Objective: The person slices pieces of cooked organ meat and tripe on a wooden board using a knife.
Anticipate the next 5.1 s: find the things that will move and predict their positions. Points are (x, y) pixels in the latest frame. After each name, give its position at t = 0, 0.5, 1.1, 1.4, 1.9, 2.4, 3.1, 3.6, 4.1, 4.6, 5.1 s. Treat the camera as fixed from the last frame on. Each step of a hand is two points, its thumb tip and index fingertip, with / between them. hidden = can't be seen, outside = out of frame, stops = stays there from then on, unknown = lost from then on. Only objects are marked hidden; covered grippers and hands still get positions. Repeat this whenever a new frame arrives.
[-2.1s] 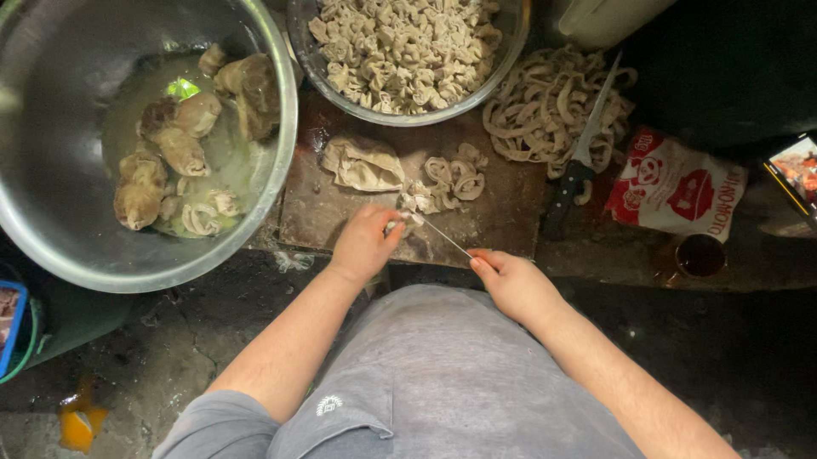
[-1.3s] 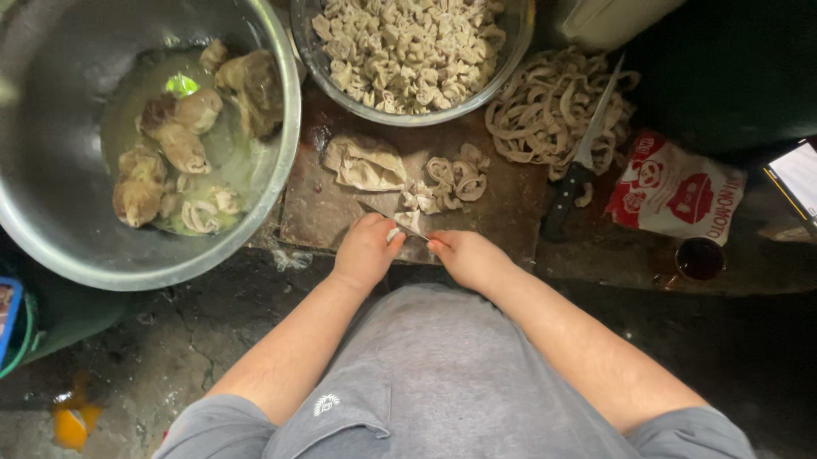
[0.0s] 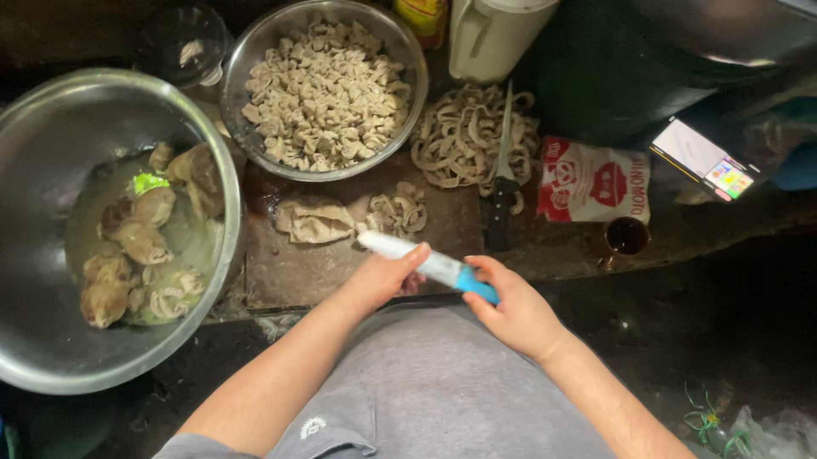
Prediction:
blue-handled knife: (431, 265) (361, 254) (340, 263) (378, 258) (467, 254) (434, 275) (413, 265) (393, 263) (379, 261) (397, 266) (407, 273)
large folded tripe piece: (314, 222) (314, 222) (314, 222) (314, 222) (318, 213) (327, 219) (328, 231) (333, 236) (337, 246) (340, 244) (346, 249)
left hand: (424, 250)/(425, 270) (341, 244)/(349, 245) (322, 254)/(333, 265) (361, 245)/(367, 252) (301, 219)/(294, 191) (299, 216)/(299, 205) (344, 250)/(330, 237) (344, 259)/(332, 232) (349, 268)/(343, 236) (350, 273)/(342, 232) (344, 277)/(340, 233)
right hand: (469, 300)/(471, 261) (683, 221)/(721, 190) (697, 215)/(745, 188) (496, 269)/(501, 232) (478, 286)/(492, 276) (457, 300)/(460, 281) (432, 283)/(430, 264) (413, 275)/(409, 264) (399, 269)/(395, 259) (421, 280)/(417, 266) (427, 282)/(424, 270)

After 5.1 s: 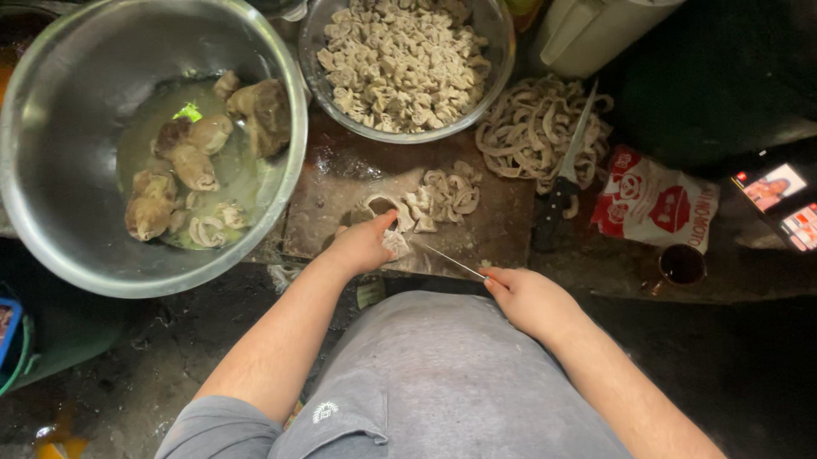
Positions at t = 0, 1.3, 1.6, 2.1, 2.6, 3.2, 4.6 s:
blue-handled knife: (465, 268) (418, 243) (408, 234) (448, 260) (389, 233) (426, 252) (556, 308)
large folded tripe piece: (387, 226) (370, 225) (371, 227) (368, 240) (363, 245) (361, 244) (375, 196)
pile of sliced tripe rings: (446, 195) (446, 195) (446, 195) (446, 195) (446, 195) (446, 195) (465, 181)
left hand: (390, 256)/(394, 210) (352, 222)/(344, 197) (348, 226)/(341, 202) (348, 232)/(342, 209) (346, 227)/(341, 218) (333, 230)/(323, 211) (465, 212)/(474, 199)
right hand: (487, 283)/(482, 269) (431, 254)/(423, 238) (422, 245)/(421, 236) (463, 272)/(460, 260) (403, 240)/(420, 250) (446, 265)/(465, 275) (573, 332)/(573, 330)

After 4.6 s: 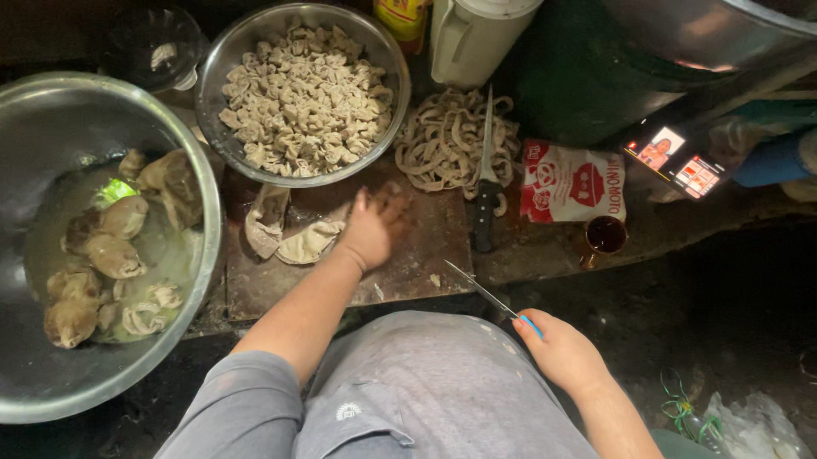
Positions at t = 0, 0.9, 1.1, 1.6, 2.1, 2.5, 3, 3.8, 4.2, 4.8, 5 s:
blue-handled knife: (498, 303) (489, 295) (486, 299) (484, 299) (451, 285) (430, 288) (427, 288) (429, 289) (431, 287) (431, 283) (433, 289)
large folded tripe piece: (309, 242) (313, 244) (317, 243) (272, 248) (359, 258) (375, 265) (391, 270) stops
pile of sliced tripe rings: (387, 208) (342, 209) stops
left hand: (399, 235)/(405, 220) (315, 236)/(313, 217) (320, 243)/(306, 214) (275, 242)/(255, 229) (348, 265)/(335, 259) (366, 269)/(369, 261) (381, 278)/(378, 265) stops
right hand: (516, 322)/(518, 319) (504, 322)/(508, 307) (500, 325)/(503, 310) (505, 324)/(507, 310) (471, 307)/(470, 290) (450, 307)/(447, 295) (443, 302)/(442, 292) (444, 304)/(441, 293) (445, 301)/(443, 291) (446, 294)/(444, 287) (456, 313)/(453, 309)

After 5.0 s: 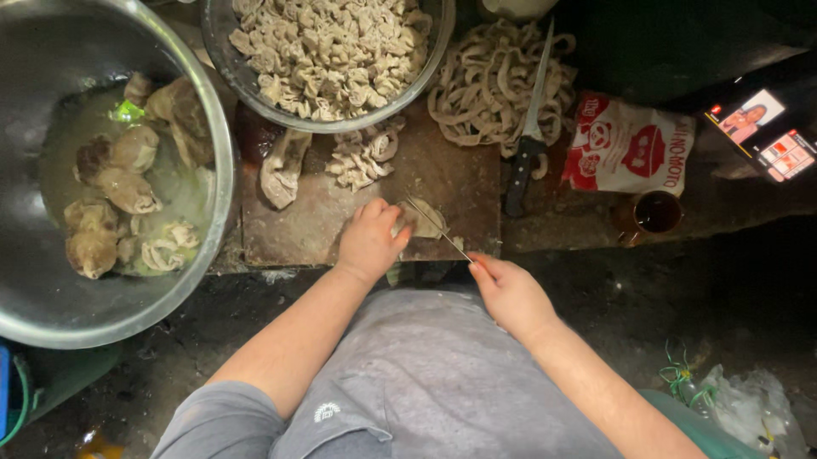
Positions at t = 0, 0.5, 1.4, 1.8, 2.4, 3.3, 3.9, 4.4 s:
blue-handled knife: (458, 250) (431, 233) (444, 249) (448, 250) (449, 252) (452, 250) (449, 238) (426, 245)
large folded tripe piece: (416, 219) (414, 221) (397, 225) (397, 219) (399, 233) (397, 228) (391, 224) (382, 218)
left hand: (408, 230)/(399, 213) (407, 230)/(398, 215) (401, 231)/(393, 214) (383, 229)/(375, 216) (395, 239)/(397, 222) (394, 241)/(391, 217) (378, 215)/(388, 200) (380, 228)/(379, 222)
right hand: (481, 279)/(477, 273) (444, 247)/(442, 240) (459, 266)/(458, 260) (460, 264)/(458, 256) (460, 265)/(458, 256) (468, 267)/(467, 260) (461, 256)/(464, 246) (437, 256)/(437, 246)

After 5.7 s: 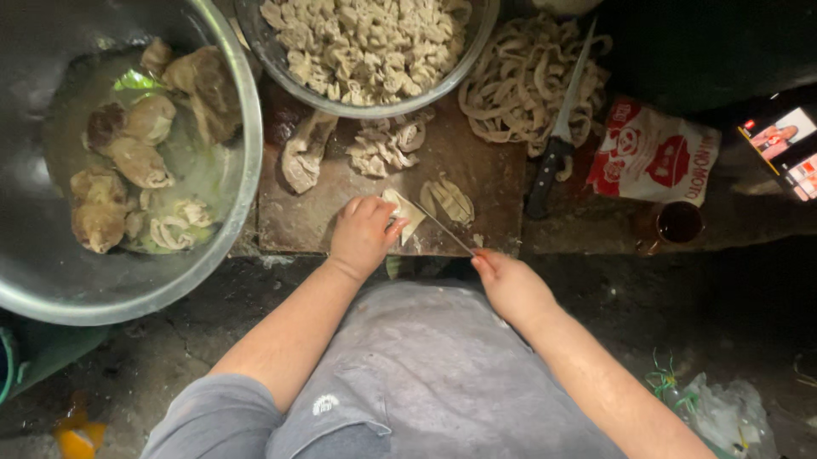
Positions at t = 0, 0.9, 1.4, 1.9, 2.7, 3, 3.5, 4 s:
blue-handled knife: (461, 244) (440, 235) (448, 251) (416, 224) (505, 285) (513, 288) (515, 282) (537, 288)
large folded tripe piece: (403, 214) (403, 219) (405, 221) (406, 232) hidden hidden hidden hidden
bunch of thin tripe strips: (449, 200) (449, 200) (449, 200) (449, 200) (453, 214) (452, 217) (423, 221) (480, 189)
left hand: (405, 227)/(394, 210) (406, 226)/(393, 207) (405, 235)/(397, 215) (404, 233)/(393, 210) (417, 231)/(456, 210) (433, 229)/(463, 222) (416, 224)/(421, 210) (473, 194)/(483, 174)
right hand: (475, 260)/(476, 252) (455, 251)/(456, 244) (461, 267)/(461, 261) (427, 235)/(437, 255) (530, 308)/(538, 329) (537, 311)/(544, 332) (538, 308)/(544, 331) (557, 311)/(560, 329)

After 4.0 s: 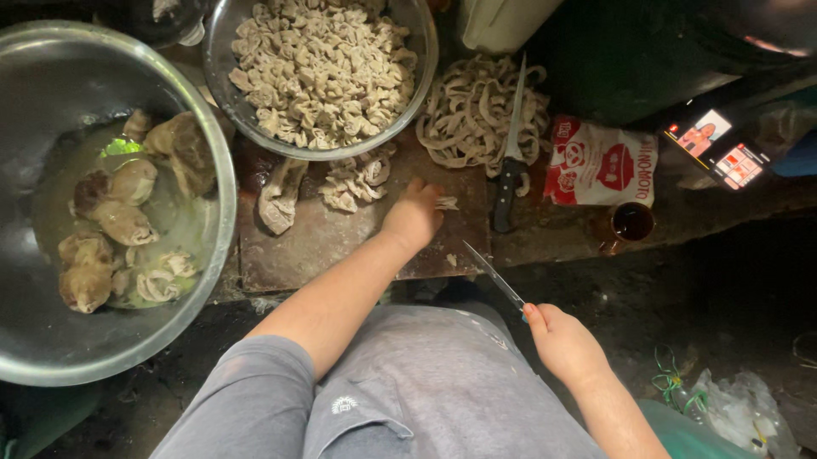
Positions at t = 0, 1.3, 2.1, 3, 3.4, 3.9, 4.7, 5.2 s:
blue-handled knife: (507, 289) (519, 295) (523, 289) (478, 276) (484, 282) (475, 274) (448, 259) (421, 250)
elongated tripe offcut: (281, 196) (281, 196) (281, 196) (300, 237) (303, 248) (341, 238) (347, 227) (368, 231)
bunch of thin tripe strips: (437, 204) (465, 191) (437, 207) stops
left hand: (435, 211)/(441, 191) (465, 203)/(477, 190) (400, 234)/(396, 215) (291, 240)/(264, 228) (300, 255)/(308, 226) (333, 235)/(340, 221) (338, 229)/(345, 221) (367, 237)/(359, 215)
right hand: (527, 307)/(535, 325) (541, 313)/(543, 331) (540, 309)/(541, 307) (500, 298)/(500, 286) (502, 305)/(503, 291) (490, 302)/(490, 285) (460, 279)/(460, 257) (441, 269)/(446, 265)

